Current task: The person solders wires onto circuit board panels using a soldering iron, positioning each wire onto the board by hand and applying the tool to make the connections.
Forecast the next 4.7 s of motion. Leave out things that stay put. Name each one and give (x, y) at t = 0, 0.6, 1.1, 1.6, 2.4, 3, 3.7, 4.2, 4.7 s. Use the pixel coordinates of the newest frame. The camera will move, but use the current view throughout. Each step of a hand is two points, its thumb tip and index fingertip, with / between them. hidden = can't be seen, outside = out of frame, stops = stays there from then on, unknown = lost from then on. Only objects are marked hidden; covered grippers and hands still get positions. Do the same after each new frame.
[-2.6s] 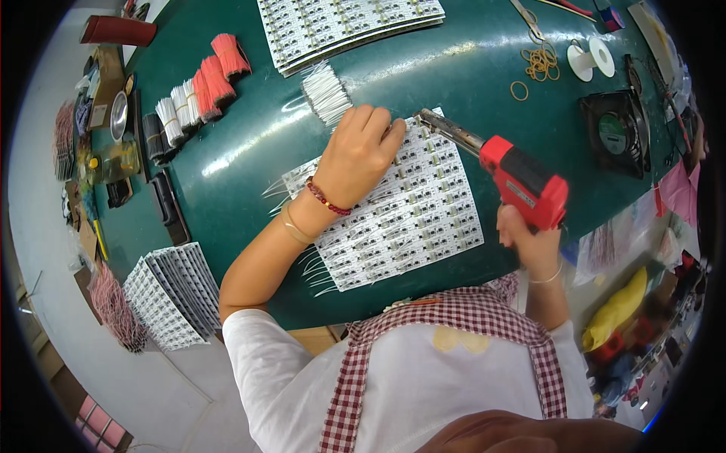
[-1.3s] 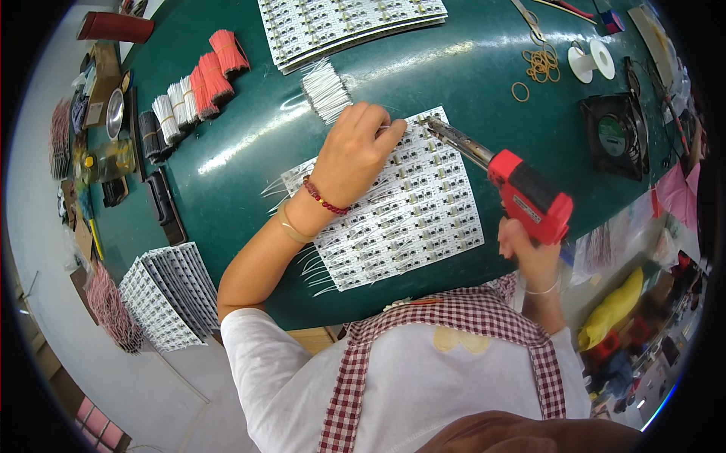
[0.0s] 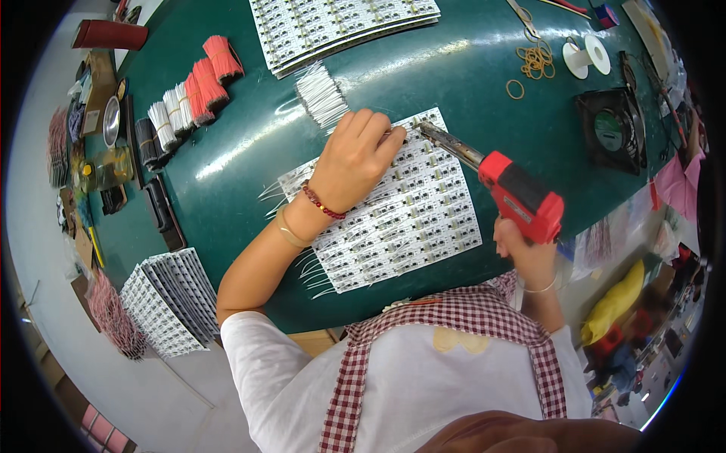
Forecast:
red soldering gun: (510, 188) (526, 190) (518, 198) (522, 199) (539, 204) (523, 214) (523, 187) (542, 198) (516, 207)
left hand: (387, 145)/(399, 132) (388, 146)/(400, 133) (387, 151)/(400, 137) (390, 152)/(401, 138) (392, 151)/(405, 139) (386, 153)/(399, 142) (368, 157)/(383, 143) (372, 159)/(393, 143) (388, 160)/(408, 144)
right hand: (493, 223)/(499, 211) (503, 226)/(507, 218) (501, 230)/(507, 219) (497, 234)/(507, 220) (512, 238)/(512, 234) (502, 245)/(502, 229) (521, 206)/(502, 194) (533, 222)/(518, 202) (498, 241)/(502, 225)

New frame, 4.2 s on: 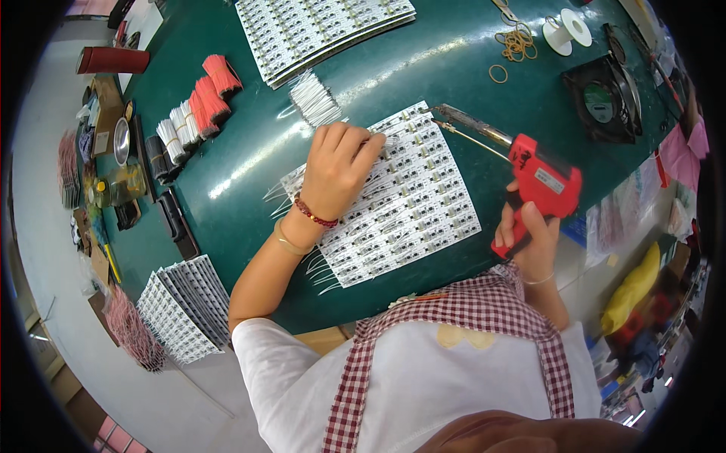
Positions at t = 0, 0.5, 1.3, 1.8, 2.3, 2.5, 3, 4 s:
red soldering gun: (535, 177) (512, 190) (501, 190) (543, 165) (523, 162) (521, 161) (519, 165) (508, 189)
small bunch of white wires: hidden hidden hidden hidden hidden hidden (391, 155) (470, 229)
left hand: (366, 155)/(383, 138) (381, 155)/(398, 138) (386, 154)/(397, 140) (391, 156)/(397, 141) (368, 159)/(375, 144) (364, 152)/(368, 143) (389, 158)/(389, 153) (462, 239)/(465, 231)
right hand: (528, 201)/(512, 184) (497, 225)/(501, 209) (486, 226)/(494, 214) (529, 191)/(520, 168) (507, 193)/(496, 167) (505, 193)/(495, 167) (492, 199)/(491, 166) (470, 236)/(481, 220)

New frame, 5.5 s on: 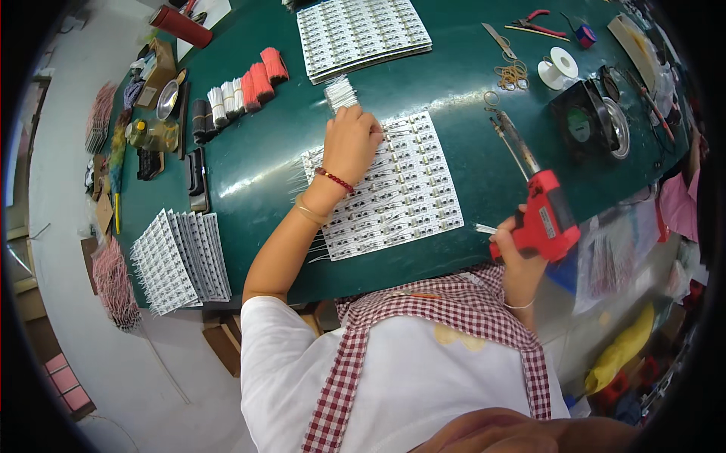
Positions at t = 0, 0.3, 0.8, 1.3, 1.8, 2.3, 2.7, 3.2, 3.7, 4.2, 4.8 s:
red soldering gun: (546, 208) (546, 207) (548, 209) (545, 209) (546, 213) (543, 214) (494, 203) (489, 207) (482, 211) (497, 204) (472, 209)
small bunch of white wires: (487, 229) (486, 227) (487, 229) (485, 230) (485, 231) (484, 233) (455, 235) (455, 238) (451, 240) stops
left hand: (379, 134)/(378, 131) (381, 136)/(379, 132) (387, 135)/(384, 134) (388, 139)/(387, 138) (383, 133)/(379, 135) (348, 141)/(345, 142) (438, 234)/(453, 230) (436, 241)/(455, 234) (445, 243)/(446, 239) (445, 241)/(449, 239) (444, 242)/(439, 243)
right hand: (499, 233)/(520, 205) (500, 232)/(521, 204) (500, 234)/(522, 206) (500, 234)/(520, 207) (500, 234)/(522, 209) (498, 238)/(517, 213) (463, 236)/(468, 229) (460, 241)/(471, 229) (459, 248)/(468, 228) (468, 243)/(467, 238) (454, 250)/(469, 222)

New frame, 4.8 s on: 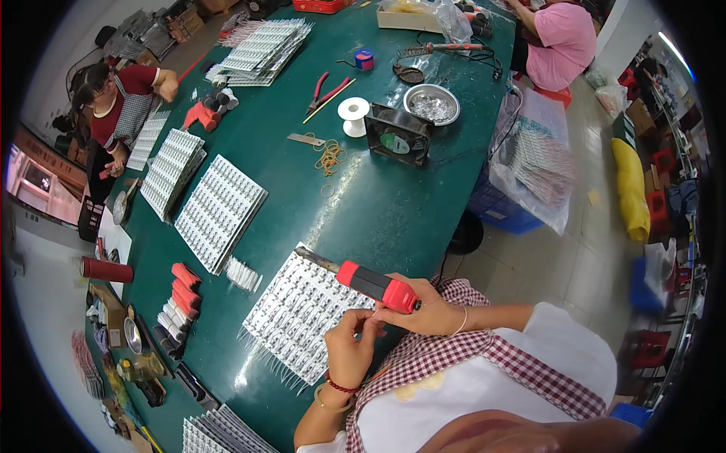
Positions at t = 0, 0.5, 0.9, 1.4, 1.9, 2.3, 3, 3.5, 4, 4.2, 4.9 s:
red soldering gun: (366, 282) (363, 290) (364, 294) (380, 279) (375, 268) (393, 250) (388, 253) (379, 260) (387, 265) stops
small bunch of white wires: (373, 314) (373, 318) (373, 319) (381, 311) (382, 315) (320, 309) hidden hidden hidden hidden hidden
left hand: (373, 316)/(372, 319) (373, 323)/(371, 323) (374, 324)/(372, 323) (377, 320)/(376, 316) (378, 320)/(376, 315) (316, 315)/(317, 310) (302, 330)/(299, 325) (303, 303)/(300, 290) stops
right hand: (378, 318)/(373, 291) (380, 321)/(368, 291) (379, 323)/(371, 291) (387, 313)/(386, 300) (382, 309)/(376, 284) (393, 286)/(381, 262) (390, 278)/(376, 264) (387, 288)/(392, 288) (396, 297)/(397, 283) (398, 297)/(398, 282) (397, 298)/(400, 289)

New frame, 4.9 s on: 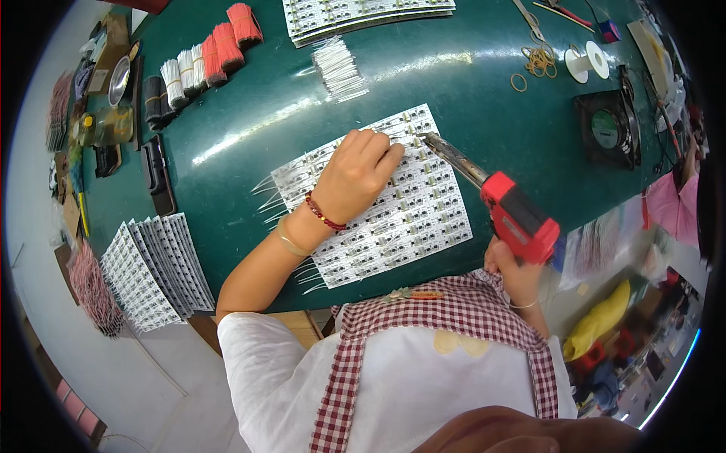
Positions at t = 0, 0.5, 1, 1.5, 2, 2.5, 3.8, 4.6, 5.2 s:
red soldering gun: (512, 208) (501, 207) (502, 207) (528, 215) (511, 214) (509, 217) (514, 232) (502, 233) (512, 238)
left hand: (388, 161)/(400, 149) (389, 160)/(399, 148) (390, 160)/(400, 148) (386, 163)/(396, 147) (391, 170)/(403, 153) (392, 168)/(403, 153) (394, 176)/(406, 162) stops
right hand: (486, 247)/(492, 239) (478, 246)/(487, 235) (480, 244)/(488, 236) (502, 249)/(502, 223) (490, 245)/(491, 237) (484, 248)/(490, 236) (487, 264)/(488, 261) (480, 264)/(484, 256) (486, 267)/(488, 262)

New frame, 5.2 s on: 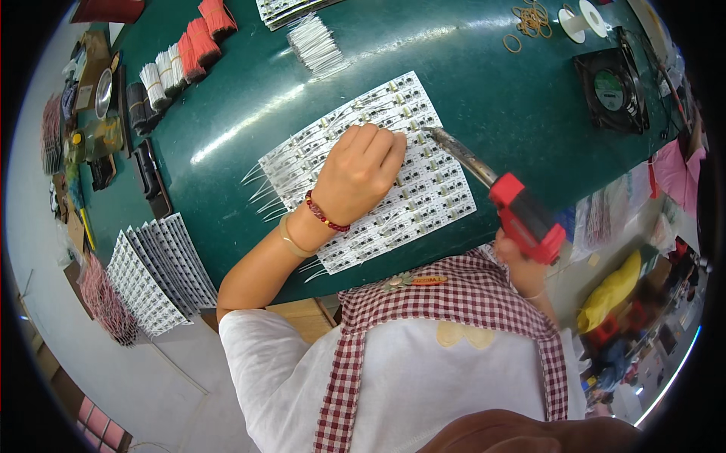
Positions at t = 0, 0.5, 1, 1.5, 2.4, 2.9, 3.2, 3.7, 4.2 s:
red soldering gun: (520, 210) (506, 211) (530, 212) (508, 217) (513, 222) (505, 222) (521, 221) (503, 222) (518, 227)
left hand: (391, 156)/(403, 139) (390, 156)/(404, 141) (392, 154)/(404, 141) (392, 156)/(404, 142) (393, 166)/(408, 148) stops
right hand: (494, 242)/(495, 236) (484, 241)/(490, 227) (499, 243)/(496, 230) (485, 245)/(491, 228) (486, 251)/(490, 236) (483, 250)/(488, 234) (488, 252)/(491, 242) (481, 251)/(487, 234) (490, 256)/(492, 243)

